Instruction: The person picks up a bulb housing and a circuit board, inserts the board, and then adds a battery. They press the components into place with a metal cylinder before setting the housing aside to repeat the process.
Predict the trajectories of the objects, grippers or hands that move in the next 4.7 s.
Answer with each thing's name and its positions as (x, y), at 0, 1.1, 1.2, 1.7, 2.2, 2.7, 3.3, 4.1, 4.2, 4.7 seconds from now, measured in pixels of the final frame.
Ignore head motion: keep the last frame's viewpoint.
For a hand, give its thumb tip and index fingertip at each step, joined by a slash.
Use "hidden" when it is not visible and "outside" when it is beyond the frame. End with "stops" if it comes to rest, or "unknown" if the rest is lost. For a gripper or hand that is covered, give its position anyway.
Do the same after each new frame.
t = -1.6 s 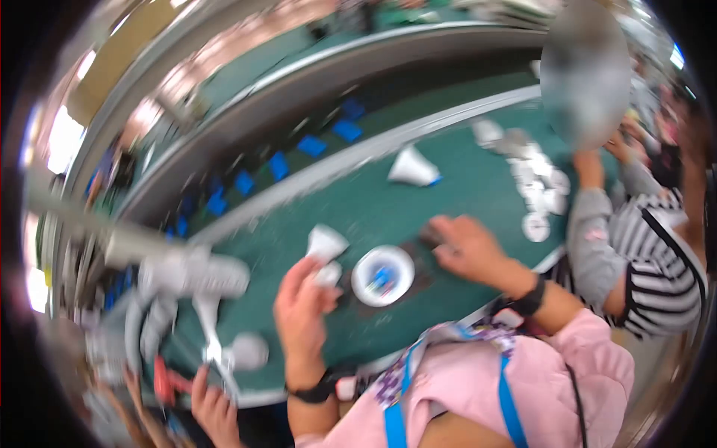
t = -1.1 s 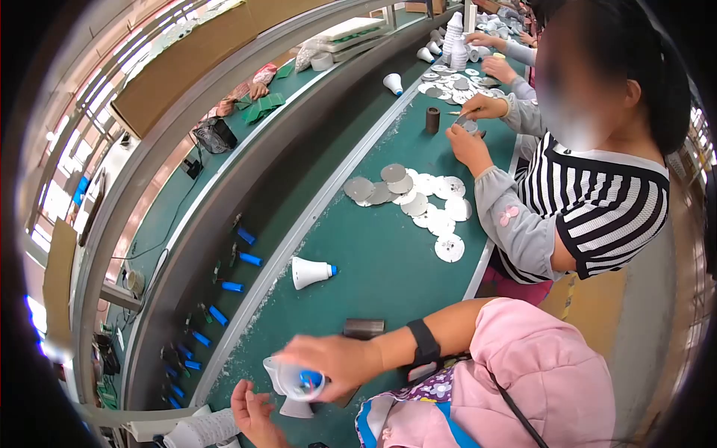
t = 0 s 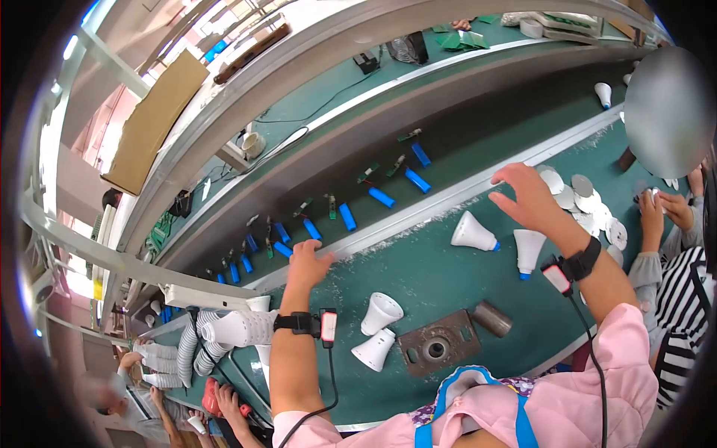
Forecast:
white bulb housing: (374, 349) (374, 349) (374, 349) (374, 349) (374, 349) (373, 352) (411, 385) (439, 393) stops
green circuit board with wired blue battery: (346, 215) (337, 209) (340, 218) (368, 303) (416, 399) (421, 369) (428, 375) hidden hidden hidden
left hand: (330, 256)/(317, 245) (341, 267)/(330, 259) (331, 266)/(321, 254) (364, 311)/(365, 287) (415, 408)/(405, 368) (386, 367)/(349, 346) (398, 383)/(400, 361) (433, 404)/(430, 379) stops
right hand: (496, 197)/(499, 180) (344, 212)/(348, 212) (344, 217)/(346, 216) (394, 318)/(394, 310) (426, 406)/(420, 398) (440, 371)/(437, 367) (446, 386)/(450, 380) (450, 395)/(441, 392) (450, 395)/(443, 394) (454, 388)/(442, 392)

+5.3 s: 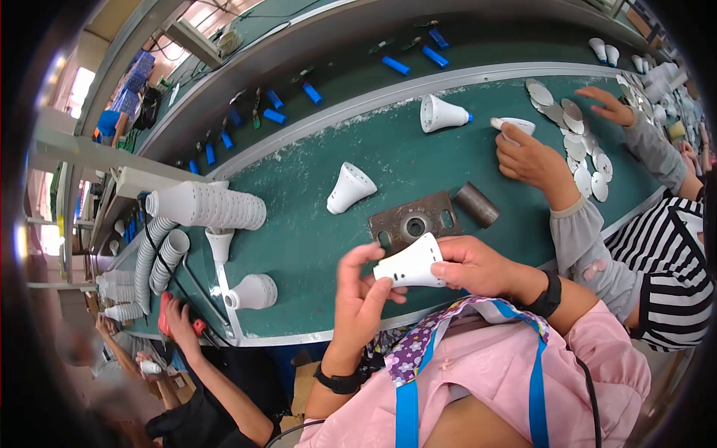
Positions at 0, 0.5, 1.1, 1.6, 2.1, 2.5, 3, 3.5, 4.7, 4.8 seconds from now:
white bulb housing: (412, 263) (403, 251) (392, 236) (408, 235) (417, 215) (409, 226) (408, 226) (404, 221) (411, 225) (407, 227)
dark metal cylinder: (475, 205) (475, 205) (475, 205) (475, 205) hidden hidden hidden hidden (422, 221) (400, 224)
green circuit board with wired blue battery: hidden hidden (418, 225) (429, 241) (415, 226) (412, 241) hidden hidden (412, 227) (412, 227)
left hand: (391, 280)/(383, 247) (376, 261)/(383, 251) (364, 253)/(371, 237) (379, 250)/(386, 233) (423, 232)/(409, 207) (426, 242)/(411, 218) (426, 241)/(406, 212) (412, 230)/(417, 208) (414, 230)/(416, 200) (399, 226)/(412, 199)
right hand: (434, 269)/(413, 267) (427, 273)/(409, 257) (436, 251)/(428, 240) (434, 251)/(429, 232) (433, 219)/(424, 209) (427, 231)/(416, 217) (425, 229)/(413, 214) (420, 233)/(406, 213) (434, 228)/(399, 197) (433, 227)/(401, 198)

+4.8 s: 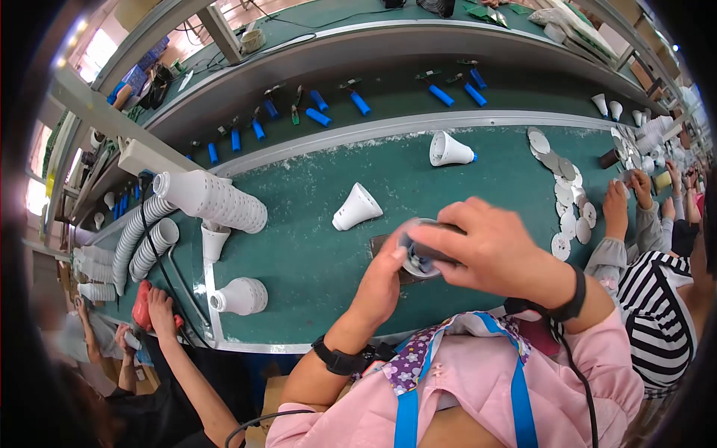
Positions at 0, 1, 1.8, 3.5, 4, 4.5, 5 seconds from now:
white bulb housing: (419, 249) (425, 247) (470, 224) (519, 234) stops
dark metal cylinder: (434, 242) (463, 216) hidden (487, 208) stops
green circuit board with wired blue battery: (420, 250) (421, 252) (459, 230) hidden hidden hidden hidden
green circuit board with wired blue battery: hidden hidden (493, 143) (493, 143) (485, 132) (426, 261) (415, 265)
left hand: (412, 247)/(422, 225) (397, 245)/(418, 230) (360, 228)/(343, 200) (342, 244)/(332, 220) (328, 237)/(318, 213) (396, 260)/(400, 246) (358, 232)/(340, 207)
right hand: (449, 250)/(432, 221) (459, 233)/(445, 191) (445, 253)/(465, 190) (504, 147)/(502, 145) (477, 128)/(483, 127) (436, 249)/(433, 252) (438, 269)/(433, 263)

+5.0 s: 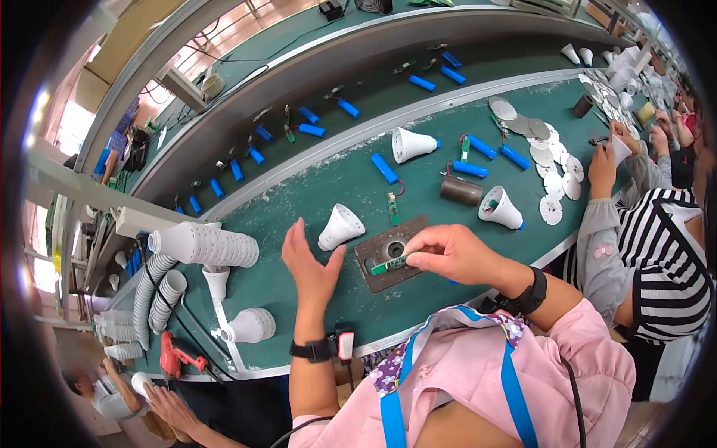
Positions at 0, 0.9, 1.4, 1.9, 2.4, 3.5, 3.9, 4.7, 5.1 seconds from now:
white bulb housing: (341, 227) (392, 278) (395, 280) (393, 279) (379, 269) (384, 256) (388, 250) (384, 250) (395, 245)
green circuit board with wired blue battery: (394, 264) (440, 295) (437, 295) (434, 292) hidden (395, 259) (384, 255) (390, 248) (393, 245)
left hand: (337, 245)/(314, 226) (390, 302)/(373, 268) (390, 302)/(378, 268) (391, 303)/(377, 266) (358, 285)/(354, 272) (358, 273)/(360, 262) (391, 262)/(374, 230) (391, 269)/(387, 242) (389, 250)/(390, 225)
right hand: (412, 264)/(408, 258) (400, 279)/(395, 283) (402, 272)/(396, 282) (407, 269)/(395, 278) (396, 279)/(385, 272) (398, 267)/(393, 252) (400, 250)/(392, 240) (396, 254)/(385, 240) (417, 223)/(405, 200)

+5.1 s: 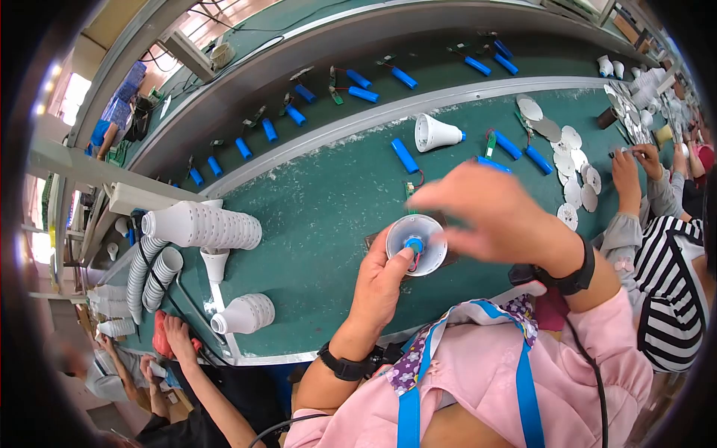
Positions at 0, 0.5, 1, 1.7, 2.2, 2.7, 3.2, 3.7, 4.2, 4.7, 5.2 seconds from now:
white bulb housing: (416, 244) (415, 246) (409, 249) (414, 246) (414, 246) (524, 172) (590, 153) (531, 137) stops
dark metal cylinder: (478, 188) (471, 187) (436, 244) (481, 204) (482, 220) (483, 229) stops
green circuit board with wired blue battery: (538, 159) (538, 159) (538, 159) (538, 159) (538, 159) (538, 159) (538, 159) (527, 120) (420, 220) (419, 213) (468, 197)
left hand: (409, 249)/(411, 221) (408, 250)/(407, 221) (407, 252)/(408, 222) (380, 248)/(401, 223) (358, 237)/(368, 224) (368, 236)/(374, 223) (376, 229)/(379, 217) (374, 219)/(375, 206) (390, 223)/(399, 213) (410, 214)/(410, 187) (287, 223)/(250, 204)
right hand: (446, 226)/(438, 200) (478, 206)/(475, 174) (442, 258)/(414, 220) (470, 230)/(465, 182) (435, 264)/(419, 232) (528, 173)/(514, 165) (577, 145)/(592, 137) (531, 138)/(536, 141) (436, 248)/(431, 211) (438, 222)/(435, 224) (483, 202)/(477, 200)

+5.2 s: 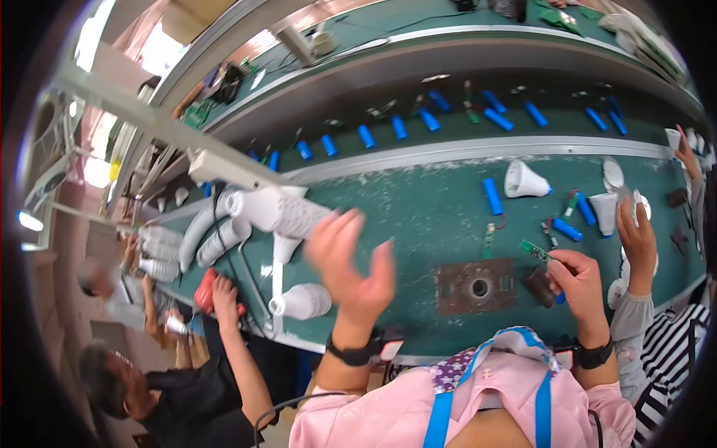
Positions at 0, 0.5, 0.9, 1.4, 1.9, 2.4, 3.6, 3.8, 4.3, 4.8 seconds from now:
white bulb housing: (290, 304) (302, 294) (353, 290) (467, 330) (469, 327) (471, 323) (470, 318) (468, 313) (469, 304) (482, 301)
short stack of white bulb housings: (306, 301) (323, 301) (382, 296) stops
green circuit board with wired blue battery: (540, 255) (495, 286) (484, 302) (495, 328) (505, 351) (504, 350) hidden hidden (501, 306) (499, 301)
left hand: (380, 243)/(352, 219) (303, 294)/(286, 280) (340, 285)/(331, 270) (451, 337)/(452, 299) (459, 337)/(455, 308) (460, 336)/(456, 309) (451, 321)/(452, 303) (441, 312)/(445, 301) (439, 307)/(445, 291) (451, 301)/(459, 292)
right hand: (551, 264)/(546, 260) (513, 297)/(510, 291) (502, 315)/(499, 308) (483, 328)/(473, 322) (485, 324)/(474, 322) (484, 319)/(475, 328) (484, 328)/(471, 320) (481, 330)/(472, 313) (514, 306)/(520, 301) (495, 312)/(501, 297)

